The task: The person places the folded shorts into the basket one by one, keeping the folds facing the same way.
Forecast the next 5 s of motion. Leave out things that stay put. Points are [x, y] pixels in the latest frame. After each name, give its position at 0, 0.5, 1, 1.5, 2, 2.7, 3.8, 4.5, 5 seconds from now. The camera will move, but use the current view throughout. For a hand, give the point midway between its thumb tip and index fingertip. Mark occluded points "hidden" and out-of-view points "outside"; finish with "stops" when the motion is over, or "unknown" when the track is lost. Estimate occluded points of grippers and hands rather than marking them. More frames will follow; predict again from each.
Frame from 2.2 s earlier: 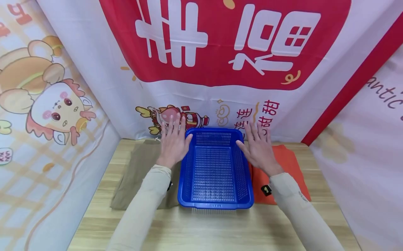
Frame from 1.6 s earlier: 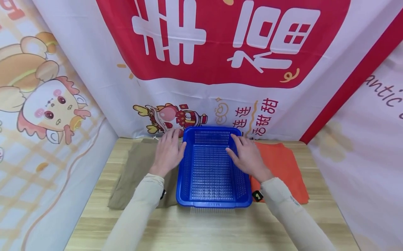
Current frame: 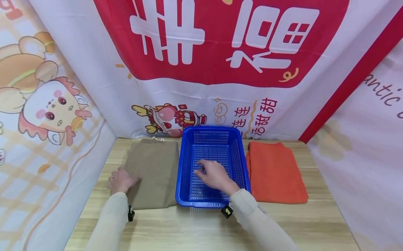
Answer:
folded khaki shorts: [149, 174] [149, 174] [149, 174] [144, 176] [142, 176] [141, 176] [140, 176] [140, 180] [141, 177]
left hand: [128, 174] [127, 180] [126, 183] [120, 185] [119, 185] [119, 185] [119, 185] [123, 179] [126, 176]
right hand: [192, 168] [182, 166] [170, 166] [156, 167] [153, 174] [158, 176] [160, 178] [151, 175] [150, 166]

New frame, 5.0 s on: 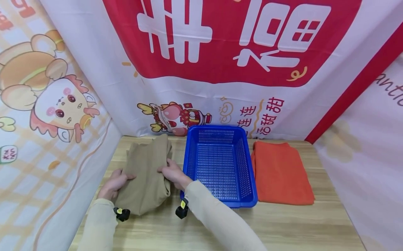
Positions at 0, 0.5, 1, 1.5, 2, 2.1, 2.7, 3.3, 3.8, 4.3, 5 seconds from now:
folded khaki shorts: [147, 176] [152, 162] [175, 147] [199, 140] [218, 139] [219, 140] [219, 151] [219, 162] [218, 167] stops
left hand: [131, 173] [140, 157] [159, 142] [181, 131] [197, 129] [199, 129] [197, 143] [199, 155] [200, 162] [195, 159] [198, 172]
right hand: [155, 165] [162, 153] [186, 139] [210, 132] [232, 131] [235, 132] [236, 145] [235, 154] [233, 158] [233, 172] [231, 179]

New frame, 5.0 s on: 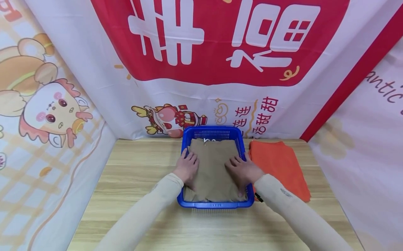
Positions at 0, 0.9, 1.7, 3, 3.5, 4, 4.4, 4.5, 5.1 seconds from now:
folded orange shorts: [279, 171] [279, 171] [279, 171] [281, 176] [283, 181] [284, 182] [284, 183] stops
left hand: [195, 174] [196, 173] [227, 158] [261, 160] [269, 171] [265, 182] [263, 187] stops
right hand: [228, 179] [224, 176] [259, 159] [292, 184] [295, 190] [296, 191] [295, 193] stops

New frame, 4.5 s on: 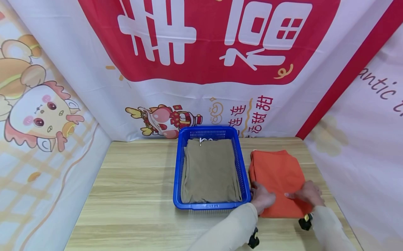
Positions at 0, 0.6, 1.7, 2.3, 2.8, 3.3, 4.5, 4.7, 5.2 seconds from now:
folded orange shorts: [280, 183] [281, 184] [283, 188] [285, 179] [276, 167] [255, 153] [212, 149] [211, 151] [210, 159]
right hand: [291, 192] [289, 193] [294, 178] [289, 167] [283, 157] [263, 146] [222, 142] [222, 146] [222, 154]

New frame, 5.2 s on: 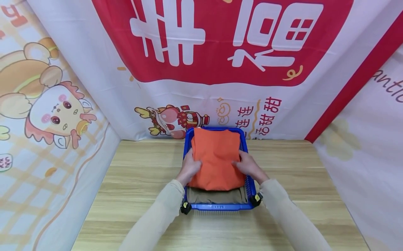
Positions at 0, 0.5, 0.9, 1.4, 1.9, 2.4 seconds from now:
folded orange shorts: [217, 160] [216, 167] [216, 171] stops
left hand: [195, 154] [191, 163] [191, 166] [198, 167] [196, 173] unknown
right hand: [229, 155] [230, 161] [232, 169] [232, 164] [229, 176] [229, 178]

